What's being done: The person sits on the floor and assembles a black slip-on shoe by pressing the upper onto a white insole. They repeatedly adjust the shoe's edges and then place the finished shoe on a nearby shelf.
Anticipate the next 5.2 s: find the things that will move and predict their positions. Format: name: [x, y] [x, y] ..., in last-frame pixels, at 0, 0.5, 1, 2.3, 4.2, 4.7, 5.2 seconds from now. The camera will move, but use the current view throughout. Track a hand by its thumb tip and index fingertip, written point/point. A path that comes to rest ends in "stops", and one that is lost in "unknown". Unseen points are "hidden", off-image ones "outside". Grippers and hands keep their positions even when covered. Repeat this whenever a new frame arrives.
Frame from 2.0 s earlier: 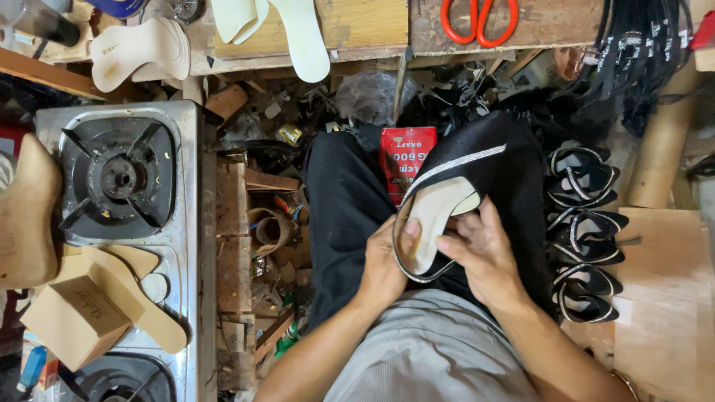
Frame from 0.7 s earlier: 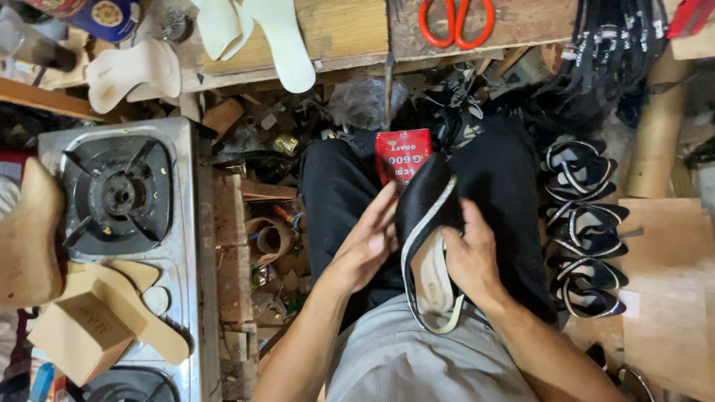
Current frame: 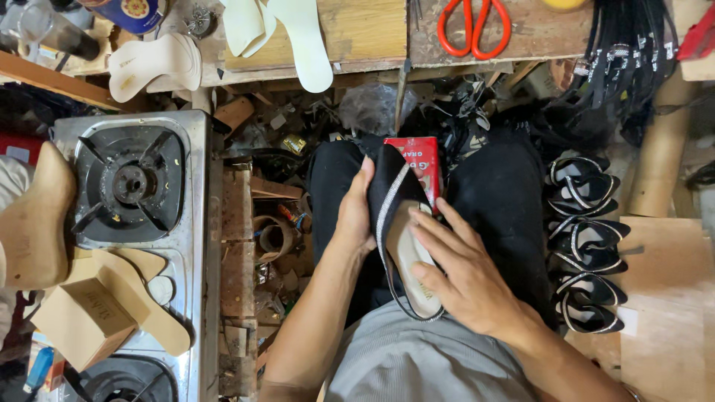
black shoe with rhinestone strap: [402, 229] [405, 232] [406, 234] [390, 226] [399, 206] [391, 184] [394, 175]
left hand: [365, 162]/[407, 167] [380, 184]/[408, 181] [381, 184]/[412, 183] [338, 164]/[384, 149] [335, 146]/[404, 142] [330, 126]/[395, 122] [334, 120]/[393, 108]
right hand: [418, 266]/[420, 222] [389, 278]/[396, 245] [394, 281]/[394, 242] [467, 293]/[460, 263] unknown

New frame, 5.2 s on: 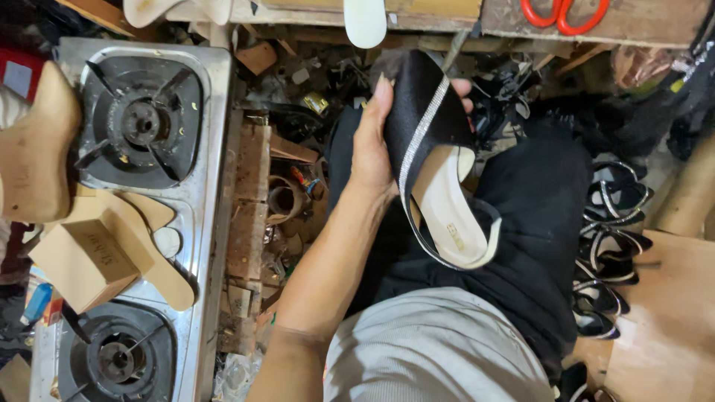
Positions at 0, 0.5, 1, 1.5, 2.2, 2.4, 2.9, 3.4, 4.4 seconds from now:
black shoe with rhinestone strap: [436, 156] [463, 169] [474, 159] [492, 130] [515, 152] [512, 164] [543, 203] [517, 217] [522, 164]
left hand: [379, 82]/[447, 78] [419, 80]/[492, 88] [418, 100]/[475, 88] [461, 200]/[471, 186] [476, 210]/[491, 185] [474, 211]/[481, 201] [463, 219]/[478, 187] [474, 229]/[466, 189] [411, 147]/[433, 126]

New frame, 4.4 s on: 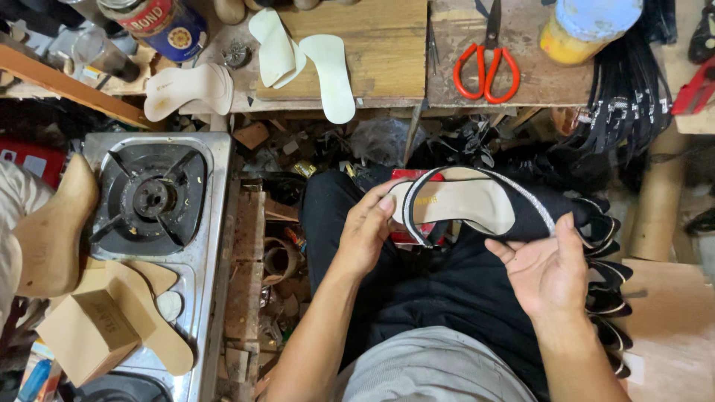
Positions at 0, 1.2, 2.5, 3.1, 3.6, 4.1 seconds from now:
black shoe with rhinestone strap: [483, 205] [443, 183] [427, 208] [467, 162] [493, 3] outside
left hand: [387, 199]/[405, 181] [451, 266]/[448, 225] [359, 187]/[367, 161] [384, 287]/[389, 272] unknown
right hand: [570, 218]/[526, 196] [475, 271]/[476, 216] [474, 275]/[475, 238] [499, 227]/[487, 200] [517, 78]/[512, 57] outside

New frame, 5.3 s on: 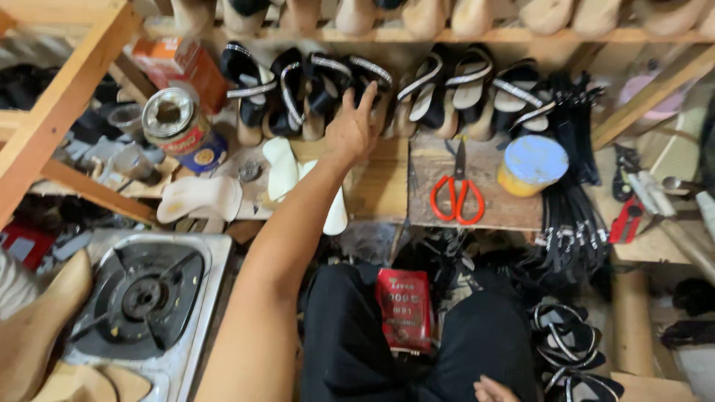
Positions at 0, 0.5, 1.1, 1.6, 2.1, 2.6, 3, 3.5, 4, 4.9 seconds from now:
black shoe with rhinestone strap: [368, 78] [367, 73] [416, 342] [412, 333] [412, 333] [412, 333] [419, 326] [431, 350] [436, 372] [444, 375]
white insole: [335, 210] [335, 210] [335, 210] [335, 210] [377, 236] outside outside outside outside [453, 390]
left hand: [380, 121]/[378, 70] [379, 106]/[373, 75] [349, 347]/[373, 329] [331, 269]/[338, 252] [371, 301]/[372, 266] [385, 354]/[394, 352] [383, 318]/[370, 297] [395, 323]/[403, 309] [413, 391]/[411, 324] [421, 371]/[421, 330]
right hand: [469, 360]/[474, 341] [469, 362]/[472, 348] [507, 375]/[509, 355] [478, 376]/[477, 360] [479, 380]/[486, 359] outside/[471, 387] outside outside/[484, 390] [457, 387]/[456, 378] [454, 368]/[452, 360]

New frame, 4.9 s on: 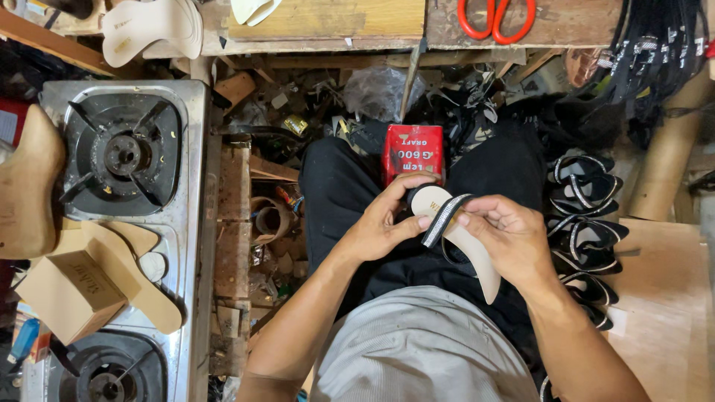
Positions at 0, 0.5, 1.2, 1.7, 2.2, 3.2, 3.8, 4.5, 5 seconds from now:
black shoe with rhinestone strap: [452, 223] [449, 224] [448, 222] [446, 229] [430, 241] [422, 254] [421, 257] [417, 162] [424, 161]
white insole: [461, 236] [461, 239] [459, 235] [455, 241] [432, 248] [421, 249] [417, 252] [407, 190] [424, 191]
left hand: [428, 220]/[432, 182] [427, 213]/[433, 183] [426, 205]/[434, 186] [423, 210]/[431, 192] [393, 218]/[400, 209] [392, 229]/[392, 225] [397, 244]/[406, 234] [396, 218]/[408, 204] [419, 225]/[423, 206]
right hand: [463, 218]/[463, 210] [463, 221]/[463, 213] [461, 219]/[459, 212] [457, 225]/[456, 218] [450, 256]/[455, 241] [440, 253]/[438, 244] [438, 252]/[434, 245] [470, 227]/[477, 208] [430, 246]/[436, 211]

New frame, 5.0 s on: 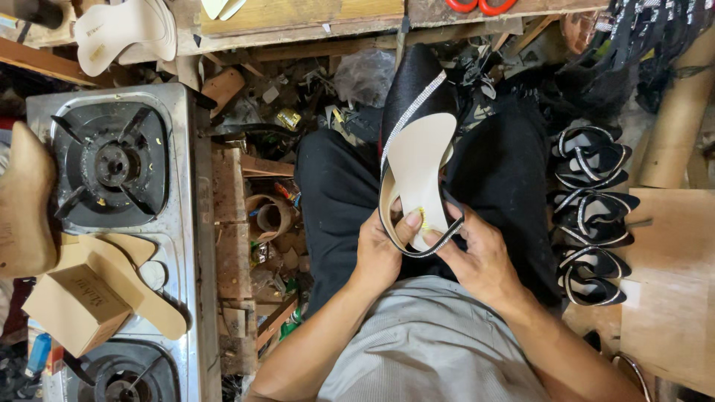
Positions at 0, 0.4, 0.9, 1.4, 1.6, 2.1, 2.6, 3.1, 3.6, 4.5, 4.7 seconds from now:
black shoe with rhinestone strap: [418, 147] [431, 154] [411, 161] [436, 178] [443, 185] [435, 198] [442, 204] [437, 204] [437, 201] [419, 208] [416, 204]
white insole: [419, 179] [431, 188] [415, 192] [435, 214] [441, 218] [432, 237] [435, 242] [434, 239] [432, 236] [422, 239] [419, 235]
left hand: [417, 214]/[421, 193] [427, 226]/[430, 199] [402, 201]/[409, 193] [418, 217]/[428, 209] [424, 222]/[435, 213] [427, 216]/[430, 208] [424, 222]/[423, 210] [424, 214]/[415, 197] [416, 210]/[411, 191] [384, 153]/[404, 140] [389, 140]/[413, 146]
right hand: [429, 235]/[434, 198] [445, 232]/[445, 204] [452, 232]/[441, 203] [436, 222]/[435, 216] [443, 223]/[445, 226] [441, 226]/[433, 220] [443, 225]/[435, 221] [443, 213]/[437, 211] [443, 208]/[436, 209] [431, 200]/[425, 197] [427, 193]/[435, 175]

